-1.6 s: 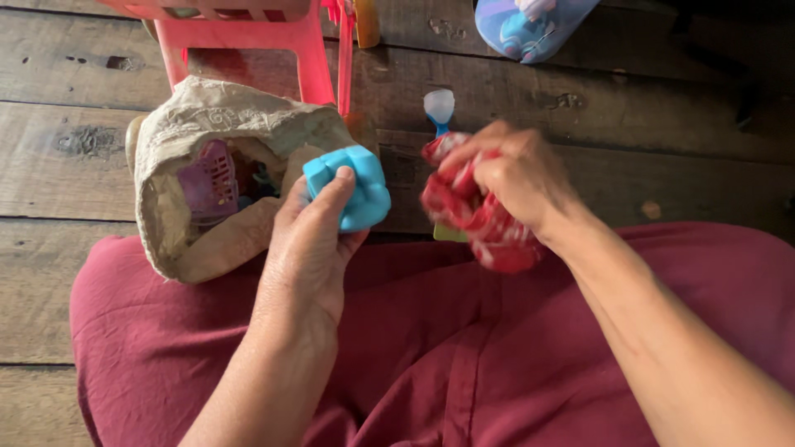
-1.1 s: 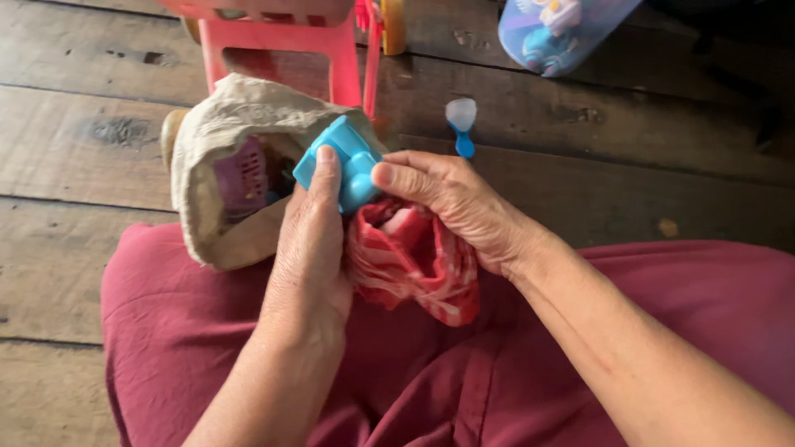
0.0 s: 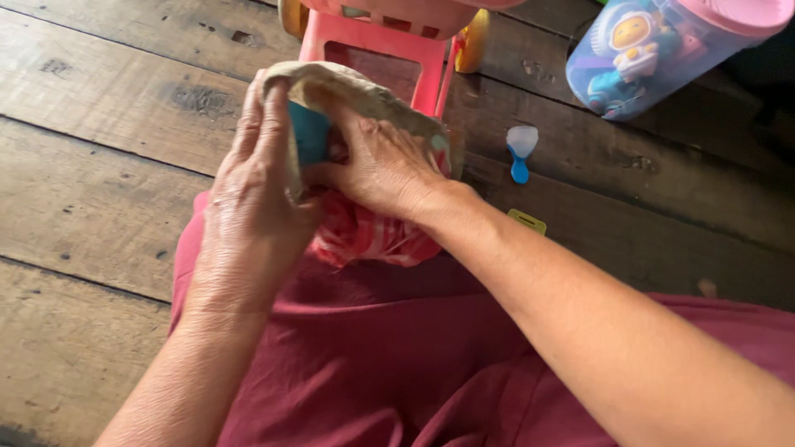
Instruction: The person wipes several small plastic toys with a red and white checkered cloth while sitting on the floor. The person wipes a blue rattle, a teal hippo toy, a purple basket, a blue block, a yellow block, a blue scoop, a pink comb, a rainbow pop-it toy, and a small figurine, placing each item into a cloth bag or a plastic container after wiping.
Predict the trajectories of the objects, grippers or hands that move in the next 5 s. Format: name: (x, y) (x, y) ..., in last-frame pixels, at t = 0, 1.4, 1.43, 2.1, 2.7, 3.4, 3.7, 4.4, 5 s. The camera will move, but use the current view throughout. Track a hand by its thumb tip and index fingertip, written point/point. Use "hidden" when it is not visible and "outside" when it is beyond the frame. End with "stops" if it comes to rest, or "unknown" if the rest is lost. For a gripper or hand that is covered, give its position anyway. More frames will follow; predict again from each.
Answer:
red and white checkered cloth: (370, 236) (545, 248) (551, 241) (624, 143) (661, 142) (539, 137) (579, 136) (547, 139) (543, 128)
blue plastic toy block: (308, 134) (347, 154) stops
yellow toy cutting board: (527, 222) (557, 186) (566, 175) (506, 177) (512, 163) (527, 238) (517, 203) (526, 223) (537, 222)
cream cloth bag: (354, 118) (424, 156) stops
left hand: (315, 196)/(270, 71) (447, 161)/(455, 150) (464, 172)/(474, 156) (488, 177)/(482, 170) (477, 181)/(445, 126) (478, 140)/(525, 148) (464, 152)/(496, 150) (504, 156)/(535, 169) (522, 183)/(541, 175)
right hand: (313, 160)/(318, 96) (536, 193)/(533, 177) (544, 188)/(541, 173) (697, 74)/(626, 71) (668, 118)/(622, 117) (549, 152)/(551, 135) (591, 141)/(579, 128) (558, 162)/(549, 148) (565, 152)/(558, 129)

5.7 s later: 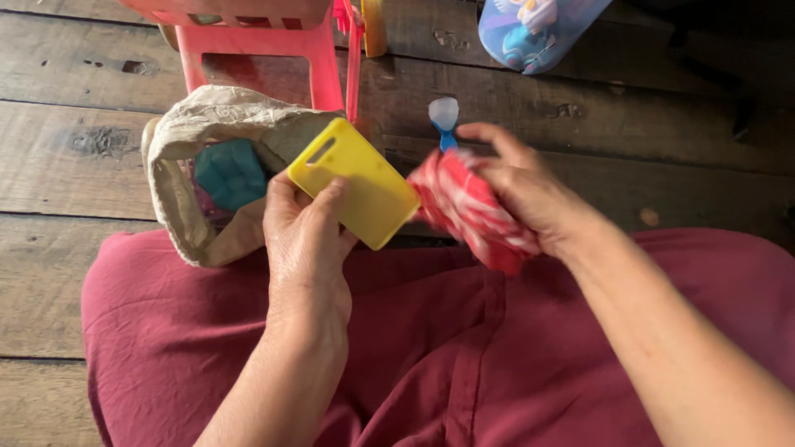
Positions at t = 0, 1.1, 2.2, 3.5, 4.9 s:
red and white checkered cloth: (472, 209) (344, 240) (340, 211) (462, 192) (421, 93)
yellow toy cutting board: (355, 184) (253, 183) (176, 183) hidden hidden
blue and white scoop: (443, 120) (443, 120) (443, 120) (448, 116) (384, 190)
cream cloth bag: (234, 168) (193, 152) (188, 174) (233, 188) (233, 188)
left hand: (337, 182)/(321, 163) (168, 199)/(152, 138) (146, 220)/(88, 124) (343, 182)/(340, 150) (407, 166)/(376, 138)
right hand: (467, 167)/(453, 151) (313, 179)/(328, 179) (295, 157)/(317, 124) (449, 151)/(449, 103) (479, 52)/(444, 41)

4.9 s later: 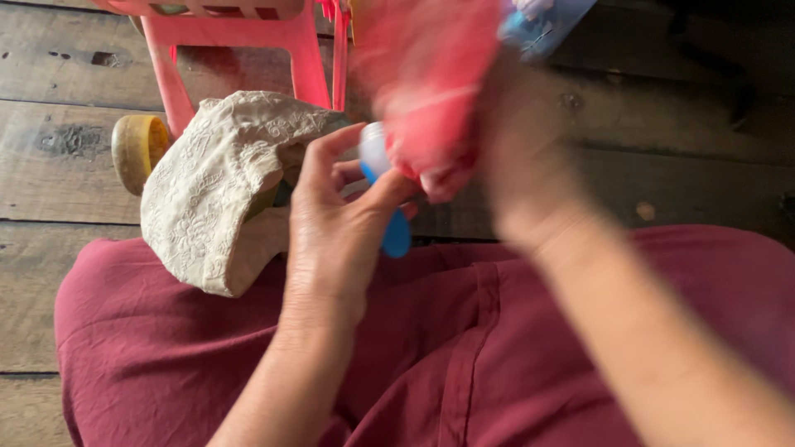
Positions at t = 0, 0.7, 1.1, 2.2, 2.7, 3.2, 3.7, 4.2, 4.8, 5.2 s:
red and white checkered cloth: (426, 87) (382, 163) (422, 123) (495, 105) (434, 141) (407, 158) (385, 158) (456, 127) (444, 137) (415, 148)
blue and white scoop: (383, 186) (363, 167) (350, 154) (336, 139) (356, 150) (332, 170) (350, 176) (368, 182) (358, 174) (361, 197)
left hand: (409, 164)/(376, 133) (400, 187)/(369, 126) (359, 152)/(334, 105) (328, 152)/(337, 142) (362, 166)/(374, 161) (356, 179)/(359, 176) (372, 177)/(368, 143) (395, 198)/(356, 128) (352, 159)/(345, 129) (340, 160)/(354, 132)
right hand: (491, 43)/(452, 29) (435, 111)/(415, 85) (469, 102)/(445, 77) (495, 86)/(450, 87) (455, 115)/(442, 100) (420, 155)/(413, 126) (428, 144)/(398, 124) (468, 103)/(420, 108) (474, 100)/(429, 106) (434, 132)/(412, 132)

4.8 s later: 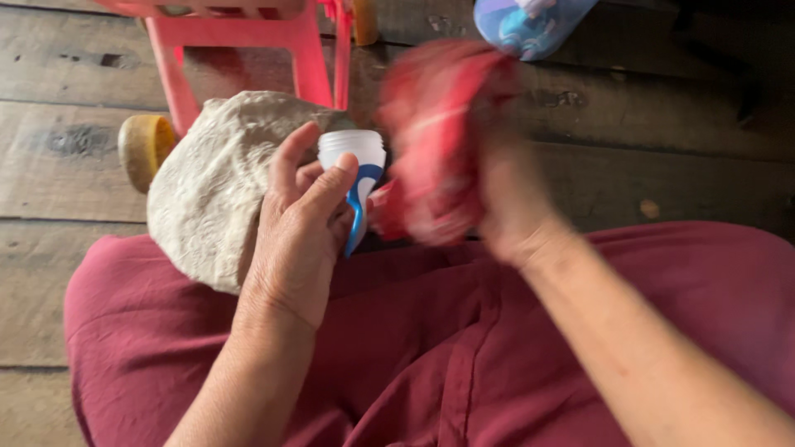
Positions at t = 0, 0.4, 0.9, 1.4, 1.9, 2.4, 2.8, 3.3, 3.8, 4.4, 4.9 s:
red and white checkered cloth: (437, 139) (409, 150) (430, 141) (472, 144) (431, 164) (422, 168) (389, 175) (450, 249) (436, 234) (269, 251) (334, 256)
blue and white scoop: (353, 178) (355, 201) (332, 180) (337, 165) (370, 175) (350, 166) (297, 156) (390, 153) (388, 160) (148, 174) (170, 161)
cream cloth bag: (227, 184) (227, 184) (227, 184) (227, 184) (227, 184) (227, 184) (227, 184) (227, 184) (246, 181) (193, 142) (228, 157)
left hand: (346, 163)/(339, 133) (334, 164)/(348, 135) (343, 163)/(317, 144) (316, 150)/(314, 115) (345, 162)/(349, 132) (343, 163)/(315, 126) (296, 147)/(270, 133) (368, 143)/(335, 145) (233, 223)/(247, 177) (152, 208)/(117, 93) (220, 177)/(132, 120)
right hand: (465, 101)/(422, 108) (427, 134)/(406, 134) (463, 114)/(437, 109) (474, 112)/(434, 123) (440, 133)/(421, 135) (432, 125)/(408, 146) (399, 161)/(389, 142) (442, 154)/(429, 178) (440, 146)/(425, 156) (187, 169)/(187, 155) (249, 207)/(246, 175)

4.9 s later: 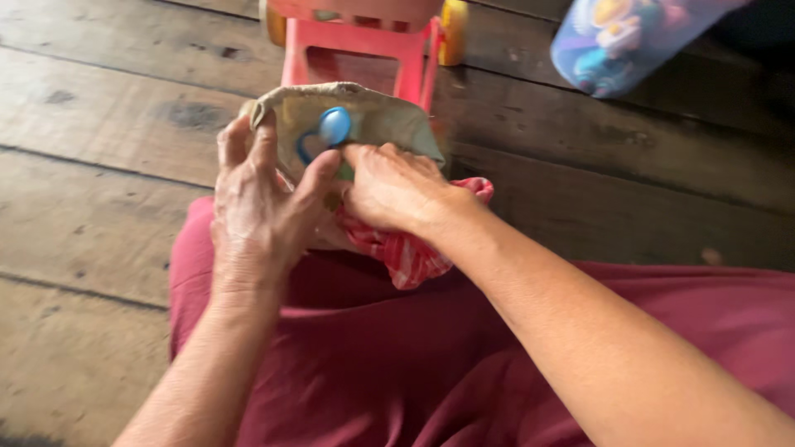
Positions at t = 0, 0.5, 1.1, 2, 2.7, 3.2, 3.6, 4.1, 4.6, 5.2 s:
red and white checkered cloth: (410, 248) (441, 263) (460, 159) (485, 280) (510, 244) (531, 288) (444, 145) (510, 157) (512, 184) (505, 168)
small pink toy basket: (395, 237) (395, 237) (395, 237) (395, 237) (517, 152) (455, 162) (453, 164) (450, 168) (472, 173) (460, 161)
cream cloth bag: (348, 143) (343, 162) (282, 109) (300, 133) (332, 149) (342, 153) stops
left hand: (326, 161)/(263, 102) (299, 176)/(257, 120) (166, 114)/(145, 38) (310, 157)/(284, 132) (437, 234)/(411, 183) (447, 147)/(436, 133) (448, 152)/(440, 125) (443, 167)/(433, 135) (440, 166)/(429, 142) (418, 150)/(409, 130)
right hand: (344, 192)/(341, 163) (413, 195)/(430, 198) (438, 116)/(420, 96) (426, 272)/(409, 235) (504, 170)/(503, 160) (496, 160)/(466, 176) (508, 98)/(475, 104) (544, 65)/(489, 97) (541, 90)/(508, 101) (530, 106)/(492, 111)

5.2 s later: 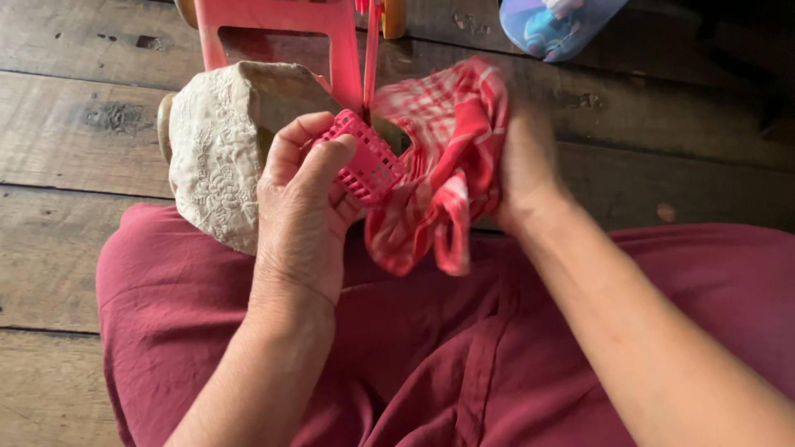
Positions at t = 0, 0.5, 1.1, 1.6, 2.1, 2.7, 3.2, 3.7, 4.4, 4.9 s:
red and white checkered cloth: (445, 155) (441, 282) (414, 237) (363, 257) (379, 257) (346, 179) (364, 208) (406, 193) (603, 96) (627, 69)
small pink toy basket: (360, 156) (364, 149) (380, 117) (243, 177) (231, 180) stops
cream cloth bag: (242, 149) (242, 149) (270, 156) (266, 113) (274, 139) (225, 122) (262, 153) (221, 205) stops
left hand: (347, 142)/(337, 121) (340, 135)/(322, 116) (257, 190)/(260, 152) (207, 203)/(225, 124) (213, 181)/(205, 140) (100, 127)/(78, 25) (206, 150)/(185, 83) (349, 96)/(341, 48) (496, 89)/(510, 52) (504, 84)/(523, 55)
right hand: (463, 87)/(426, 94) (416, 161)/(383, 191) (413, 120)/(381, 125) (245, 157)/(233, 151) (309, 183)/(339, 161) (265, 64)/(264, 78) (304, 105)/(302, 114) (385, 121)/(382, 107) (596, 26)/outside (636, 4)/outside

